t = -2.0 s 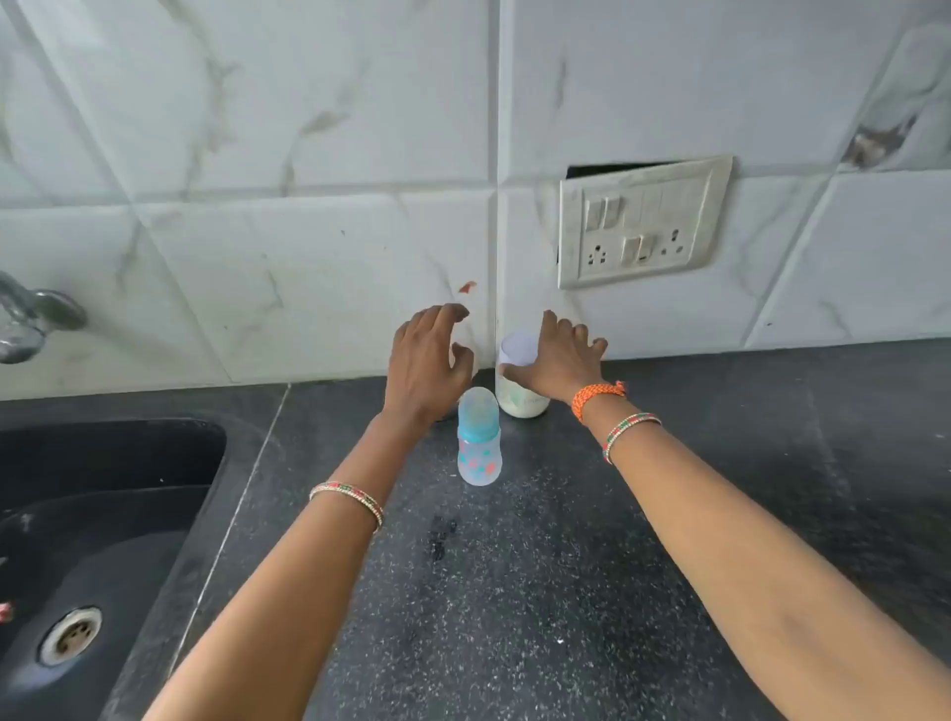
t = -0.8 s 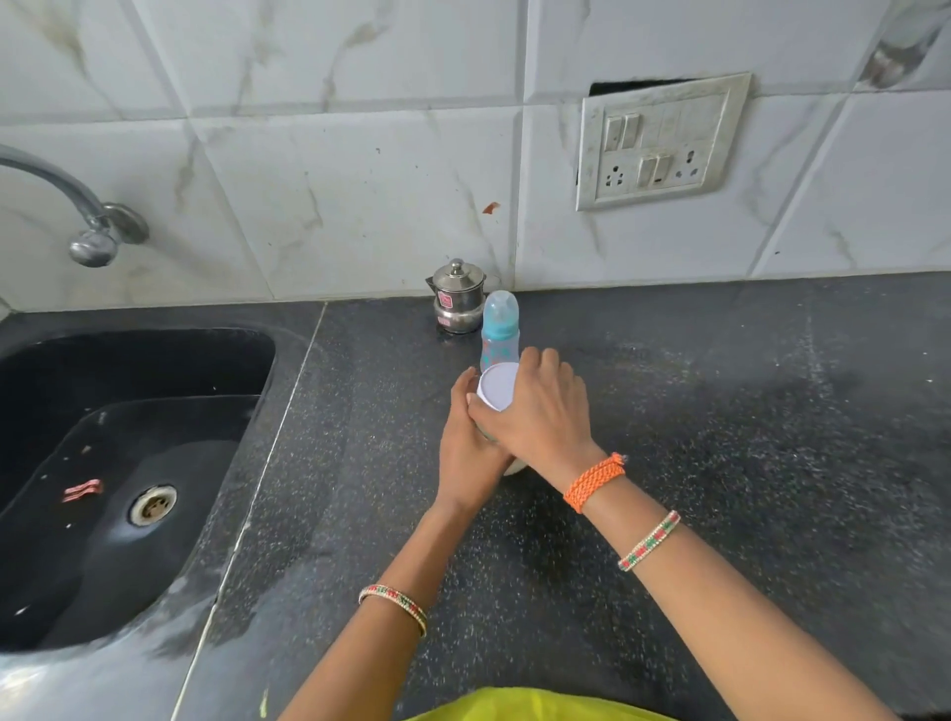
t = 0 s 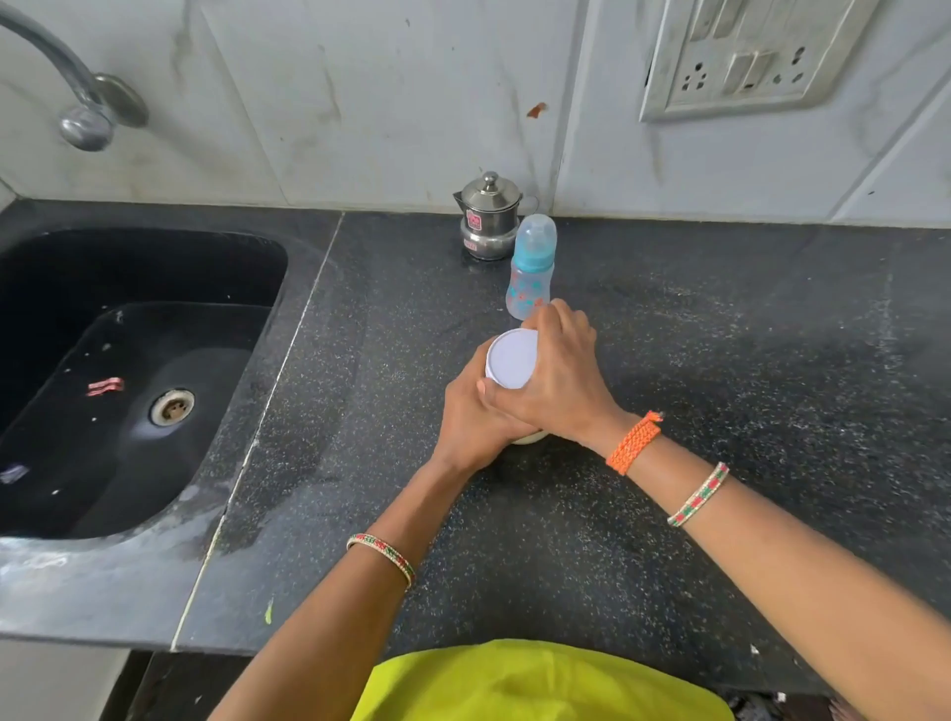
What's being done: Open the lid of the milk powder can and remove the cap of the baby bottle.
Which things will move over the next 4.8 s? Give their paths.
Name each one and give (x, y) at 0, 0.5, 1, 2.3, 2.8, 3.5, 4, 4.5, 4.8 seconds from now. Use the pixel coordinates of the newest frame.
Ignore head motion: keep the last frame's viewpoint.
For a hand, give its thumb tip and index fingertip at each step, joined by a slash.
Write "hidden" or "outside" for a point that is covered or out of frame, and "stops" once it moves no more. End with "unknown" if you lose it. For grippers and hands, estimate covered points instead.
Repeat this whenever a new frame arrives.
clear jar of milk powder: (523, 413) (520, 407) (538, 421) (545, 418) (545, 420) (543, 415) (623, 336) (615, 323) (615, 323)
pale lavender jar lid: (516, 358) (516, 358) (532, 380) (529, 369) (527, 366) (540, 370) (660, 289) (642, 412) (618, 423)
left hand: (554, 413)/(514, 338) (558, 420)/(517, 342) (555, 435)/(536, 364) (564, 428)/(528, 352) (562, 429)/(527, 349) (567, 430)/(525, 345) (633, 373)/(603, 297) (561, 389)/(534, 332) (534, 395)/(526, 347)
right hand: (478, 383)/(525, 334) (486, 380)/(521, 324) (507, 413)/(518, 363) (505, 406)/(519, 328) (510, 404)/(529, 333) (549, 407)/(506, 344) (632, 313)/(646, 255) (608, 416)/(659, 415) (593, 442)/(630, 424)

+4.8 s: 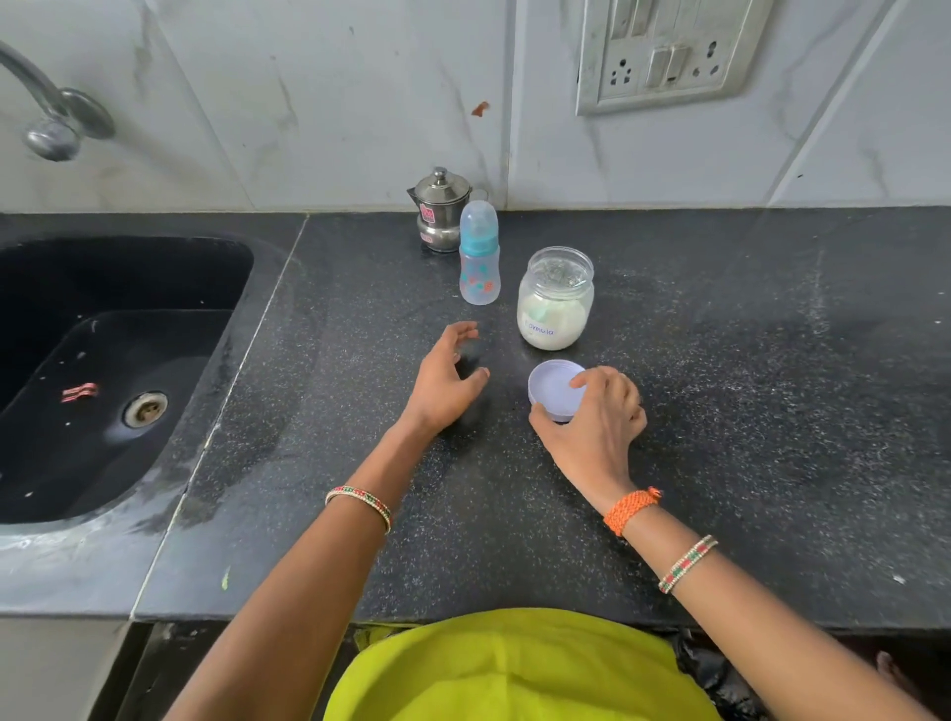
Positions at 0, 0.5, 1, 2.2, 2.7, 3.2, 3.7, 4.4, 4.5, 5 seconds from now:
patterned baby bottle: (478, 278) (476, 276) (416, 356) (387, 368) (391, 345) (334, 377) (370, 381) (358, 361) stops
clear dome bottle cap: (478, 220) (476, 216) (402, 285) (439, 337) (429, 338) stops
teal bottle ring with nipple: (478, 242) (476, 235) (404, 317) (378, 333) (396, 286) (313, 288) (349, 299) (388, 320) stops
left hand: (483, 369)/(475, 326) (440, 311)/(437, 276) (435, 324)/(413, 290) (411, 370)/(388, 335) (419, 351)/(402, 334) (353, 350)/(402, 337) (401, 371)/(426, 350) (400, 366)/(368, 333) (400, 369)/(370, 331) (449, 300)/(379, 221)
right hand: (537, 409)/(571, 390) (457, 231)/(494, 199) (382, 302)/(400, 276) (433, 351)/(439, 312) (358, 283)/(406, 301) (350, 270)/(321, 248) (357, 291)/(325, 250) (385, 335)/(378, 312) (387, 342)/(376, 311) (568, 253)/(561, 259)

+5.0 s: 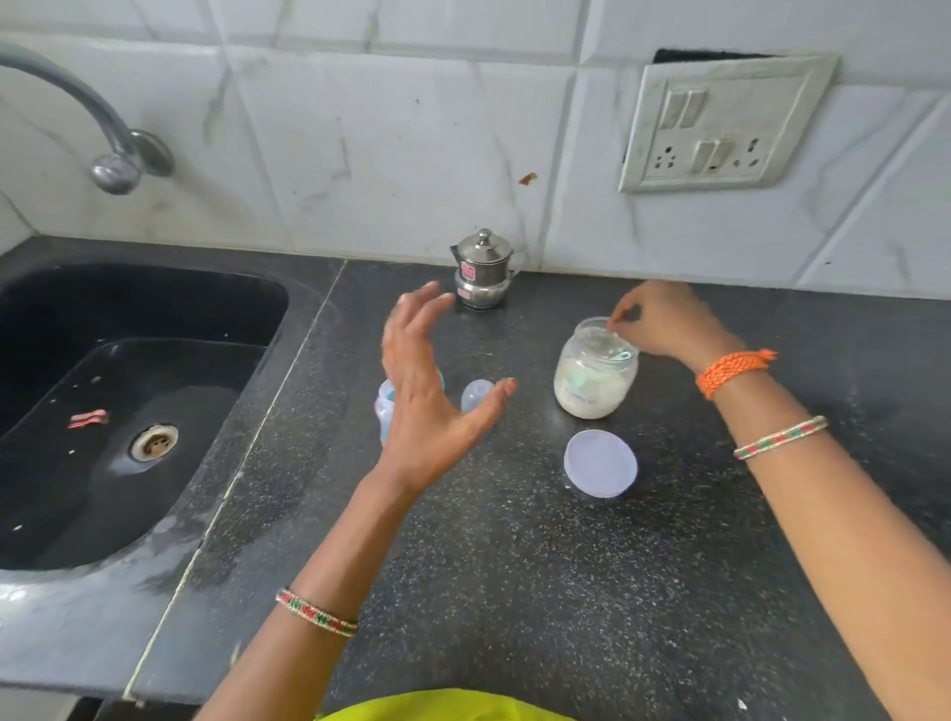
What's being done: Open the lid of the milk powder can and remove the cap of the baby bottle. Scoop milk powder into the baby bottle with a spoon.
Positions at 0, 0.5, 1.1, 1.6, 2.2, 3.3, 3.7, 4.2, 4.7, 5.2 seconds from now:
patterned baby bottle: (386, 413) (386, 413) (386, 413) (386, 413) (386, 413) (386, 413) (386, 413) (386, 413) (405, 422) (408, 422)
small mint green scoop: (612, 358) (607, 355) (601, 350) (599, 347) (597, 343) (617, 348) (611, 298) (434, 351) (419, 371) (409, 395)
left hand: (512, 372)/(451, 290) (544, 389)/(537, 330) (550, 392)/(548, 343) (554, 406)/(548, 337) (555, 407)/(546, 338) (541, 391)/(539, 323) (461, 332)/(459, 273) (372, 435)/(349, 368) (420, 440)/(395, 394) (421, 442)/(396, 403)
right hand: (615, 325)/(607, 331) (618, 339)/(609, 331) (620, 329)/(621, 321) (598, 341)/(596, 345) (606, 321)/(627, 346) (642, 329)/(644, 344) (646, 285)/(641, 301) (464, 329)/(462, 343) (442, 342)/(446, 346) (437, 401)/(432, 395)

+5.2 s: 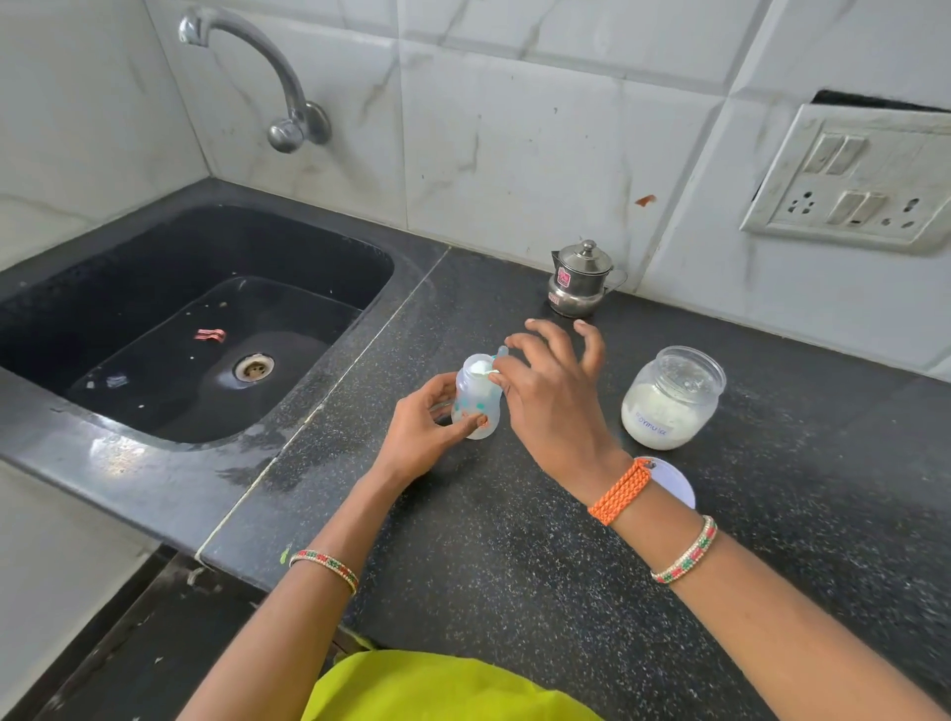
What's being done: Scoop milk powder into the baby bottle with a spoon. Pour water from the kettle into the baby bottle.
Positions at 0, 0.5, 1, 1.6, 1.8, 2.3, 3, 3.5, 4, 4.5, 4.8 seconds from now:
small mint green scoop: (487, 370) (487, 373) (531, 338) (716, 359) (685, 382) (692, 390) (692, 390) (692, 390) hidden hidden hidden
small steel kettle: (580, 279) (580, 279) (580, 279) (580, 279) (580, 279) (580, 279) (612, 268) (620, 301) (572, 341) stops
left hand: (484, 420)/(470, 379) (484, 421)/(469, 379) (487, 424)/(465, 372) (618, 380)/(623, 351) (624, 365)/(638, 344) (599, 284)/(610, 266) (580, 258)/(593, 242) (478, 296)/(489, 272) (483, 450)/(471, 399) stops
right hand: (512, 382)/(508, 376) (526, 372)/(513, 370) (575, 346)/(562, 341) (760, 345)/(772, 345) (692, 354)/(692, 363) (706, 291)/(694, 279) (647, 259)/(660, 260) (664, 260)/(675, 260) (598, 303)/(602, 295) (588, 310)/(587, 304) (576, 299)/(577, 293)

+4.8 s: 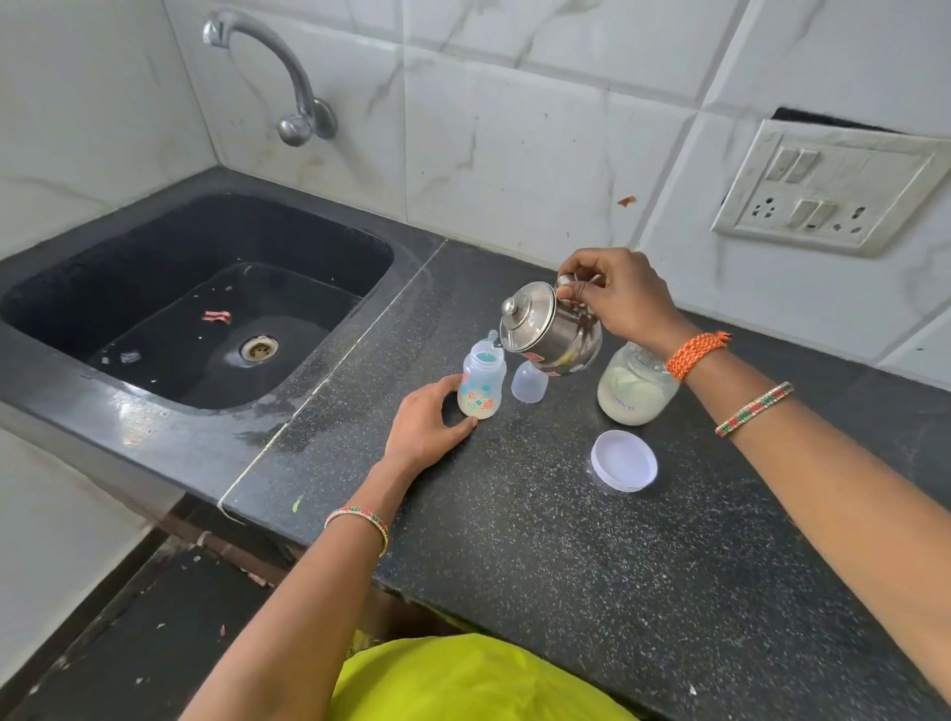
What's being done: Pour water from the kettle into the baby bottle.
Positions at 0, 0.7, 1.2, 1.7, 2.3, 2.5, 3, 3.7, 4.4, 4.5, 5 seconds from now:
small steel kettle: (551, 329) (570, 307) (572, 299) (575, 296) (571, 299) (572, 301) (571, 299) (567, 302) stops
right hand: (555, 286)/(556, 282) (573, 258)/(575, 256) (576, 246)/(575, 244) (577, 242)/(577, 238) (572, 241)/(569, 241) (576, 241)/(569, 244) (574, 240)/(565, 241) (570, 243)/(561, 244) (570, 246)/(557, 247) stops

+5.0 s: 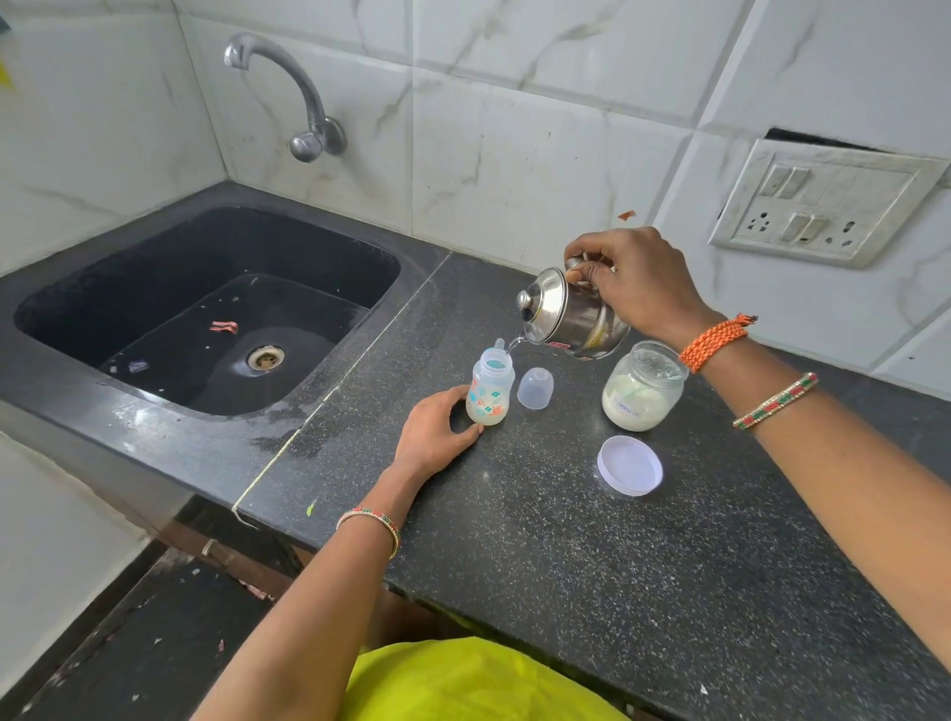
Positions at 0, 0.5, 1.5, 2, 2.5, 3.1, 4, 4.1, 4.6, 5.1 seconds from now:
small steel kettle: (574, 314) (572, 313) (564, 305) (555, 308) (540, 310) (528, 312) (515, 317) (517, 318) (553, 333) (555, 355)
right hand: (576, 262)/(566, 262) (574, 260)/(561, 262) (567, 248)/(553, 246) (547, 257)/(536, 257) (535, 258)/(518, 265) (515, 265)/(502, 276) (506, 284)/(499, 295) (507, 280)/(500, 292) (562, 285)/(547, 282) (584, 321)/(582, 316)

